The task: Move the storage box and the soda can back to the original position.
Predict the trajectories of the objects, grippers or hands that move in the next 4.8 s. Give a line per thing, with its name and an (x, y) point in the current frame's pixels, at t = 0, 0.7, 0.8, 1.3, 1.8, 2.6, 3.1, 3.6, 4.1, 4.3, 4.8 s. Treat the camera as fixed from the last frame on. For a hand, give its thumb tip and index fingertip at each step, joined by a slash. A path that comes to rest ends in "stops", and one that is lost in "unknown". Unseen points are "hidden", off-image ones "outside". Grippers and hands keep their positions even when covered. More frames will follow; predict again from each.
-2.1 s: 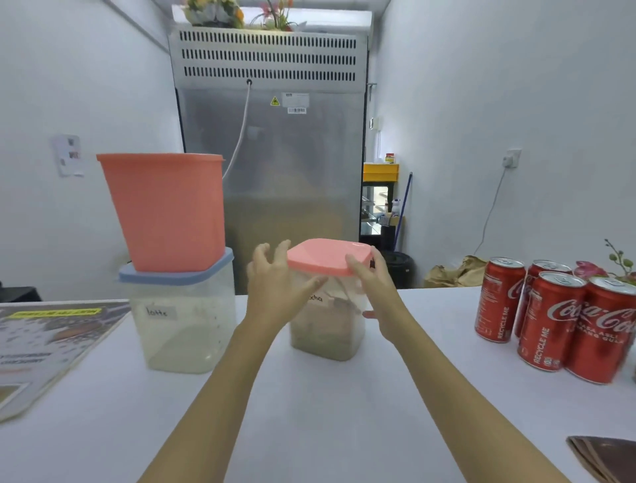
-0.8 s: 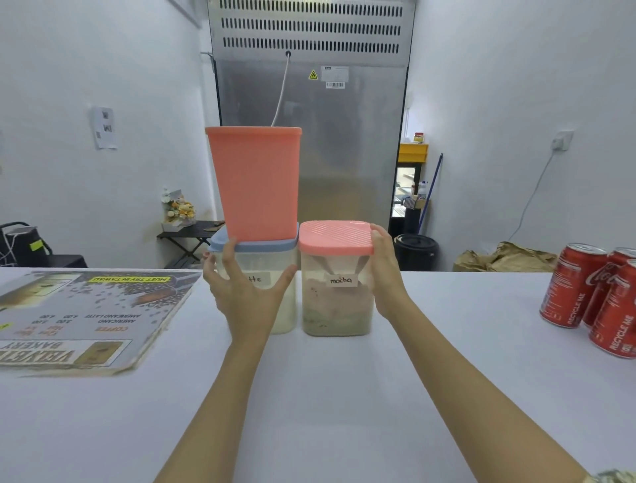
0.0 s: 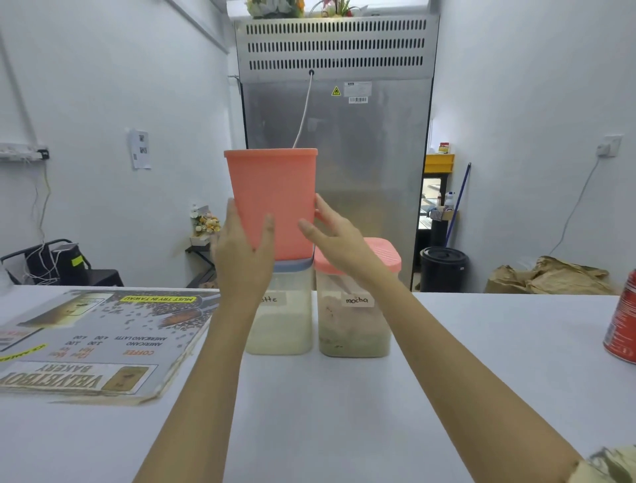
clear mocha container with pink lid: (355, 301) (355, 301) (355, 301) (355, 301) (354, 298) (337, 296) stops
salmon pink plastic bin: (274, 204) (311, 203) stops
red Coca-Cola can: (625, 319) (625, 319) (625, 319) (625, 319) (625, 319) (625, 319) (625, 319) (625, 318) (445, 307) (419, 304) (414, 295)
red Coca-Cola can: outside outside outside outside outside outside outside outside (522, 338) (483, 328) (424, 320)
left hand: (270, 211)/(229, 194) (285, 233)/(273, 194) (285, 232)/(272, 193) (286, 238)/(270, 205) (361, 322)/(336, 276) (545, 315)/(519, 267) outside outside/(629, 285) (484, 286)/(464, 261) (451, 280)/(434, 259) (431, 265)/(417, 268)
right hand: (299, 219)/(316, 188) (329, 243)/(355, 192) (329, 243)/(355, 191) (361, 239)/(390, 204) (361, 262)/(390, 238) (595, 298)/(628, 278) outside outside (500, 302)/(538, 276) (464, 303)/(488, 286) (405, 338)/(413, 296)

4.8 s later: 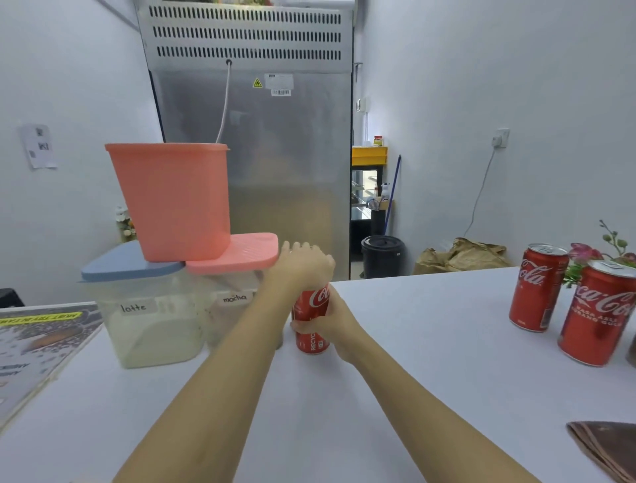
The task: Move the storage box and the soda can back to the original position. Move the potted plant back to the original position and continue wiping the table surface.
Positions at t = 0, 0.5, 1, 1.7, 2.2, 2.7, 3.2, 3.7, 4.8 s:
red Coca-Cola can: (308, 285) (303, 276) (299, 267) stops
red Coca-Cola can: (311, 311) (301, 305) (300, 298) stops
red Coca-Cola can: (538, 288) (538, 288) (538, 288) (541, 293) (430, 272) (345, 286) (333, 283) hidden (325, 263)
red Coca-Cola can: (598, 313) (598, 313) (598, 313) (579, 325) (483, 298) (383, 311) (350, 305) (332, 296) (328, 294)
left hand: (314, 256)/(306, 260) (323, 258)/(305, 236) (511, 259)/(495, 236) (570, 277)/(543, 244) (460, 253)/(442, 221) (358, 260)/(358, 245) (328, 252)/(351, 250) (350, 253)/(336, 246) (628, 323)/(554, 278)
right hand: (289, 331)/(302, 288) (336, 315)/(370, 260) (577, 270)/(597, 243) (578, 295)/(590, 262) (468, 265)/(491, 249) (361, 288)/(387, 253) (334, 316)/(359, 280) (320, 315)/(336, 280) outside

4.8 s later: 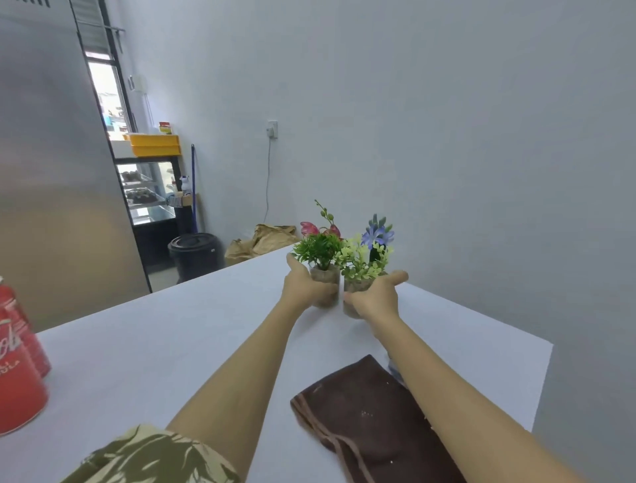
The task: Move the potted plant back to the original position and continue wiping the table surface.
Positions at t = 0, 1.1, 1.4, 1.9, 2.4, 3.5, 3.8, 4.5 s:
dark green plant in stone pot: (322, 272) (105, 313) (92, 318) (61, 310) stops
light green plant in stone pot: (359, 280) (148, 352) (128, 350) (89, 349) (67, 347) stops
folded brown cloth: (378, 423) (378, 423) (378, 423) (378, 423) (378, 423) (227, 359) (221, 347) (206, 378)
left hand: (336, 283)/(292, 256) (86, 314)/(78, 298) (57, 307)/(57, 296) (56, 308)/(68, 299) (84, 278)/(111, 224) (146, 397)/(154, 388) (132, 384)/(151, 361) (94, 394)/(132, 372)
right hand: (344, 294)/(386, 276) (114, 382)/(149, 347) (107, 398)/(117, 350) (108, 370)/(78, 344) (127, 377)/(113, 333) (185, 356)/(183, 334) (176, 342)/(174, 320) (161, 381)/(143, 359)

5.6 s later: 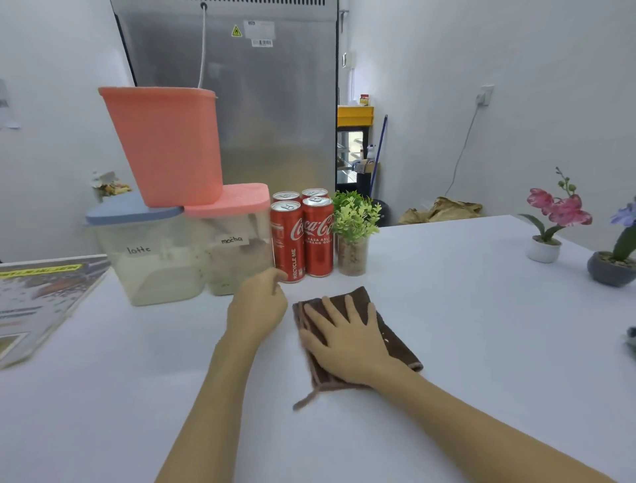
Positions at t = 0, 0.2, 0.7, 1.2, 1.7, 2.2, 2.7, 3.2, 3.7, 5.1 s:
folded brown cloth: (353, 341) (369, 335) (438, 363) (567, 375) (527, 351) (523, 312) (484, 306) (426, 263) (395, 257) (434, 267)
left hand: (272, 285)/(285, 271) (262, 293)/(277, 274) (348, 291)/(359, 274) (440, 302)/(439, 288) (464, 279)/(460, 274) (473, 261)/(469, 256) (446, 261)/(449, 250) (401, 263)/(399, 249) (397, 263)/(378, 241) (406, 262)/(388, 252)
right hand: (308, 324)/(308, 298) (326, 311)/(329, 289) (388, 338)/(395, 309) (513, 341)/(520, 313) (498, 321)/(498, 297) (503, 284)/(517, 271) (462, 276)/(472, 263) (402, 244)/(412, 231) (374, 244)/(373, 230) (415, 240)/(414, 230)

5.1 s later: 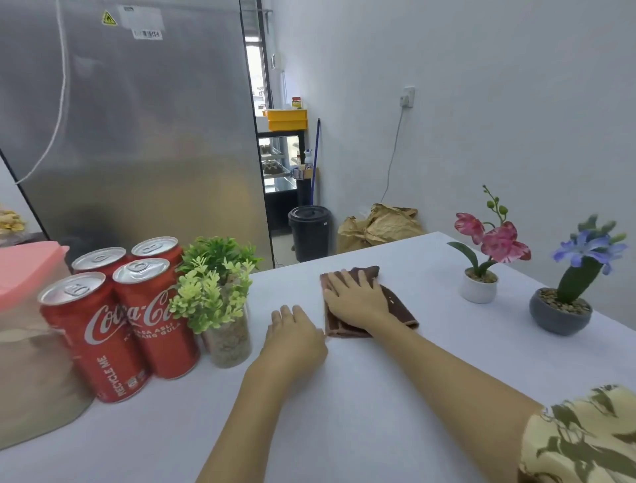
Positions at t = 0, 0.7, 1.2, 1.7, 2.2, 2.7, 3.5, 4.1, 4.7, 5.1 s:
pink orchid in white pot: (486, 257) (486, 257) (486, 257) (486, 257) (486, 257) (491, 258) (387, 237) (292, 267) (284, 264) (260, 259)
blue flower in dark gray pot: (573, 280) (573, 280) (573, 280) (573, 280) (573, 280) (577, 281) (502, 252) (343, 294) (307, 294) (286, 289)
folded brown cloth: (365, 303) (380, 339) (394, 374) (460, 460) outside stops

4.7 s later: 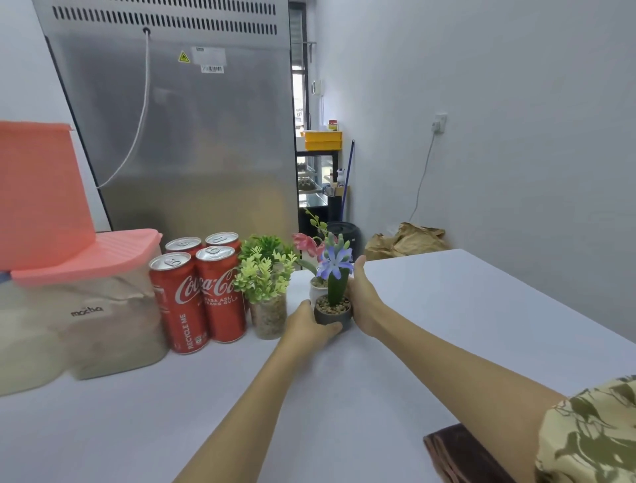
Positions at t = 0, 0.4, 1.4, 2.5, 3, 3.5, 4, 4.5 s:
pink orchid in white pot: (316, 263) (297, 258) stops
blue flower in dark gray pot: (335, 287) (317, 282) stops
folded brown cloth: (469, 458) (469, 458) (463, 429) (433, 305) (415, 307) (516, 345) outside outside
left hand: (339, 320)/(317, 307) (319, 316)/(294, 301) (409, 312)/(386, 294) (419, 270)/(402, 256) (398, 273)/(386, 260) (494, 300)/(481, 282) (568, 329)/(551, 305) (571, 344)/(552, 319)
right hand: (358, 258)/(324, 274) (342, 253)/(309, 274) (430, 390)/(438, 356) (419, 285)/(416, 270) (401, 289)/(395, 273) (514, 331)/(498, 308) outside/(621, 348) outside/(618, 397)

